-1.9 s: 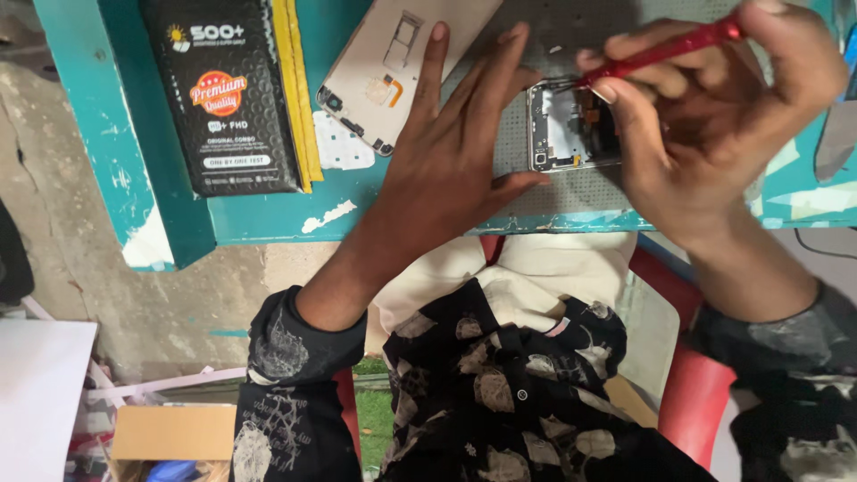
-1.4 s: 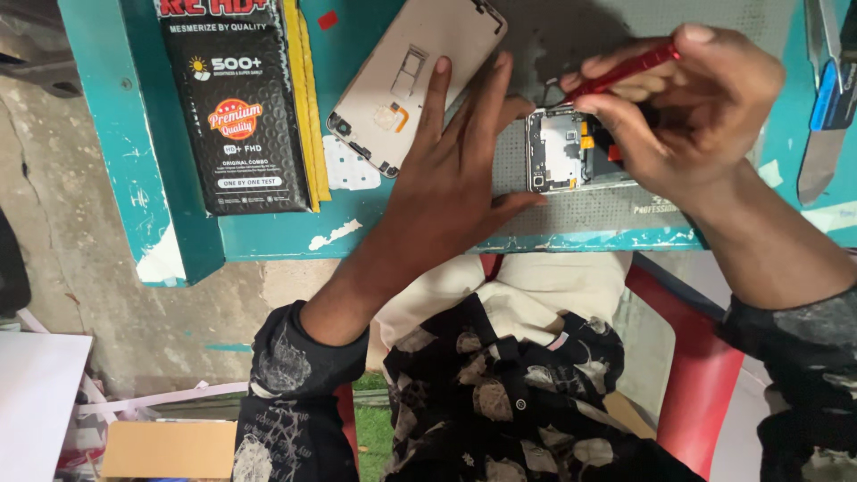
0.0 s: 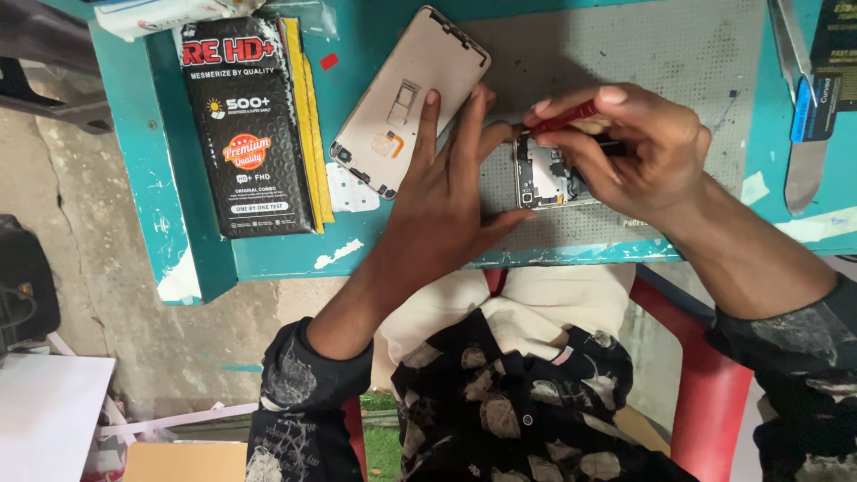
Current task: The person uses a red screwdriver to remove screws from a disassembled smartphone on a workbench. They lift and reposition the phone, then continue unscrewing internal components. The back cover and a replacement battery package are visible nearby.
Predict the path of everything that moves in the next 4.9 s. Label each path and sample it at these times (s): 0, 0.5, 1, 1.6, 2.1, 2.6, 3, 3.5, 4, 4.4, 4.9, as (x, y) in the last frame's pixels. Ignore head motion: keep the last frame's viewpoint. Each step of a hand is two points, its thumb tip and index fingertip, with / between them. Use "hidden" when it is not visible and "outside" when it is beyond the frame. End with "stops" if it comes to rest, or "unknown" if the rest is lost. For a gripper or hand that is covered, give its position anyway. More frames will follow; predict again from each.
red screwdriver: (565, 118) (551, 124) (541, 143) (550, 137) (555, 128) (550, 129) (551, 123) (552, 107) (548, 124) (549, 122) (556, 115)
right hand: (551, 140)/(597, 90) (552, 136)/(582, 97) (533, 143)/(572, 122) (547, 152)/(570, 104) (547, 146)/(603, 102) (530, 143)/(582, 99) (534, 133)/(576, 89) (542, 135)/(588, 79) (534, 152)/(582, 105) (530, 152)/(575, 104) (538, 135)/(586, 87)

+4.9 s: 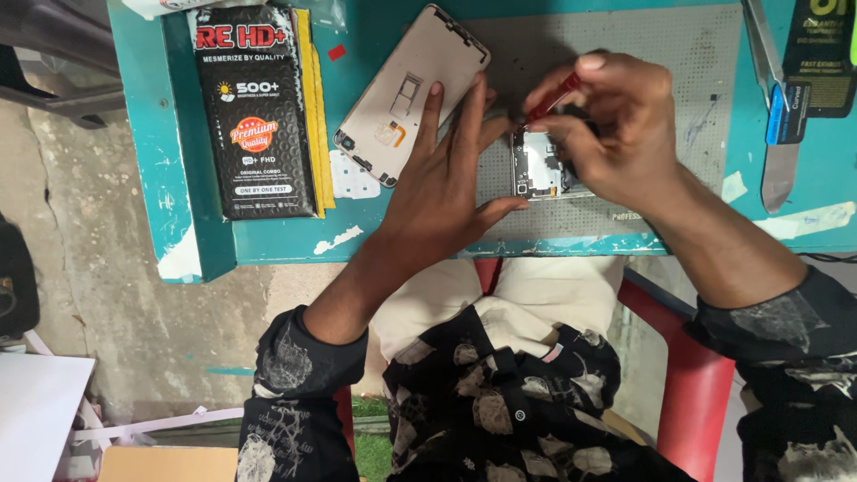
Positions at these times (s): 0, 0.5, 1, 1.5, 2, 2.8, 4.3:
red screwdriver: (553, 96) (548, 104) (551, 95) (550, 100) (572, 87) (628, 48) hidden
left hand: (527, 211)/(475, 86) (525, 212)/(472, 82) (522, 212)/(470, 88) (527, 212)/(474, 84) (527, 210)/(473, 81) (503, 132)/(500, 122) (537, 202)/(554, 124)
right hand: (536, 120)/(582, 65) (541, 128)/(575, 78) (530, 129)/(575, 65) (542, 128)/(576, 78) (551, 111)/(617, 57) (583, 85)/(683, 28) (639, 42)/(727, 25)

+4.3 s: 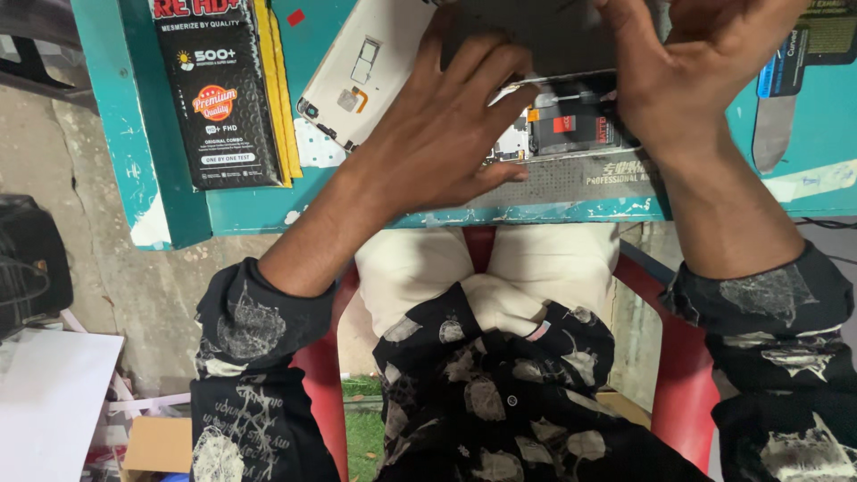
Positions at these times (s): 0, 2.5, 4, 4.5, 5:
red screwdriver: hidden (579, 11) (597, 3) outside outside
silver and black motherboard cover plate: (509, 123) (389, 36) (395, 39) (381, 31) (386, 36)
left hand: (514, 174)/(527, 89) (400, 61)/(360, 6) (368, 70)/(373, 57) (365, 59)/(367, 61) (369, 69)/(374, 65)
right hand: outside (606, 29)/outside (605, 29)/outside (608, 25)/outside (606, 14)/outside

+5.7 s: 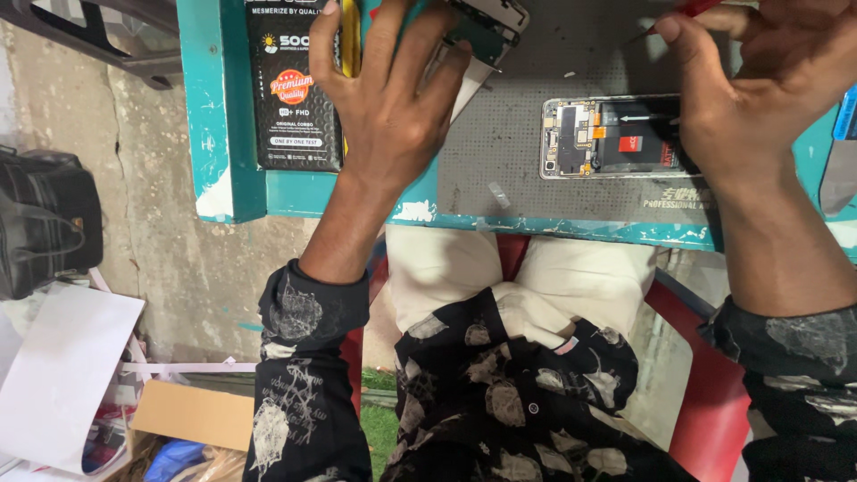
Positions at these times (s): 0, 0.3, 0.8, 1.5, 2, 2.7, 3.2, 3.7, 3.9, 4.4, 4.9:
red screwdriver: (699, 7) (677, 0) outside (574, 1) (565, 2) (556, 5) (565, 5) (554, 9) (552, 7) (559, 0) outside
silver and black motherboard cover plate: (479, 36) (488, 35) (488, 63) stops
left hand: (450, 59)/(460, 48) (455, 63)/(468, 51) (462, 111)/(456, 104) (461, 117)/(459, 109) (463, 110)/(455, 107) (465, 112)/(462, 105) (461, 110)/(456, 109) (460, 113)/(455, 109) (459, 115)/(455, 106) (461, 116)/(458, 105) (462, 114)/(463, 106)
right hand: (687, 28)/outside (679, 30)/outside outside (556, 16)/outside (550, 19)/outside (539, 27)/outside (549, 19)/outside (540, 23)/outside (538, 26)/outside (540, 18)/outside (544, 8)/outside

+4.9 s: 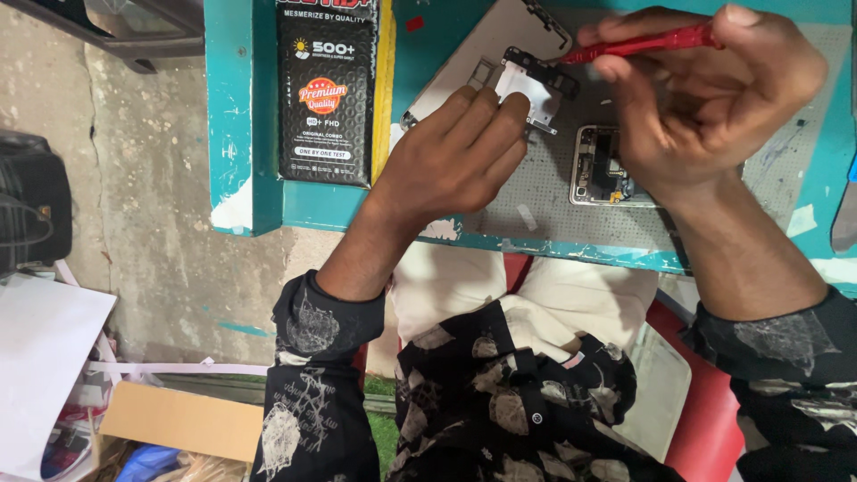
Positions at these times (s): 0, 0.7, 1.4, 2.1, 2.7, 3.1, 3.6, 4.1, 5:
red screwdriver: (637, 44) (633, 43) (628, 39) (612, 34) (608, 34) (604, 36) (622, 30) (611, 37) (644, 15)
left hand: (498, 137)/(501, 130) (501, 136)/(496, 130) (503, 137)/(497, 132) (500, 138)/(504, 122) (498, 138)/(507, 114) (503, 139)/(498, 128) stops
right hand: (607, 49)/(718, 23) (607, 50)/(704, 18) (607, 48)/(704, 18) (585, 41)/(677, 1) (584, 42)/(670, 9) (581, 43)/(666, 14) (593, 34)/(689, 7) (582, 38)/(665, 10) (626, 21)/outside

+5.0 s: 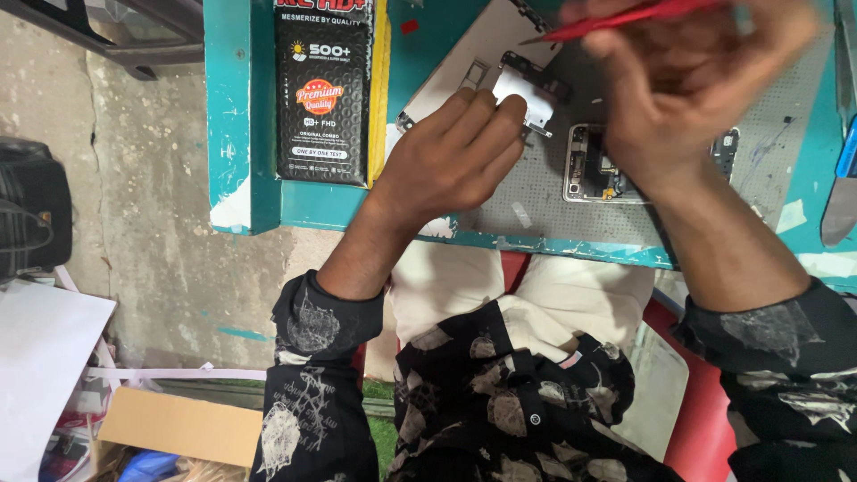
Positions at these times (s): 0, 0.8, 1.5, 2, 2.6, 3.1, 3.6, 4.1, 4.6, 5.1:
red screwdriver: (624, 17) (569, 36) (569, 36) (569, 36) (637, 0) (617, 68) (606, 75) (600, 68) (592, 81) (659, 49)
silver and black motherboard cover plate: (528, 92) (521, 79) (515, 37) (489, 64) (488, 72) (492, 80) (490, 80) (494, 77) stops
left hand: (497, 137)/(497, 130) (497, 124)/(497, 118) (461, 82)/(458, 61) (466, 85)/(478, 95) (462, 103)/(471, 97) (468, 114)/(474, 108) (467, 111)/(475, 111) (469, 110)/(479, 105) (471, 108)/(483, 107) (467, 107)/(478, 98)
right hand: (612, 25)/outside (552, 72)/(559, 68) (552, 27)/(557, 48) (533, 45)/(527, 32) (615, 31)/outside (593, 93)/(689, 76) (579, 103)/(671, 75) (584, 96)/(652, 78) (562, 118)/(639, 90) (622, 67)/(772, 47)

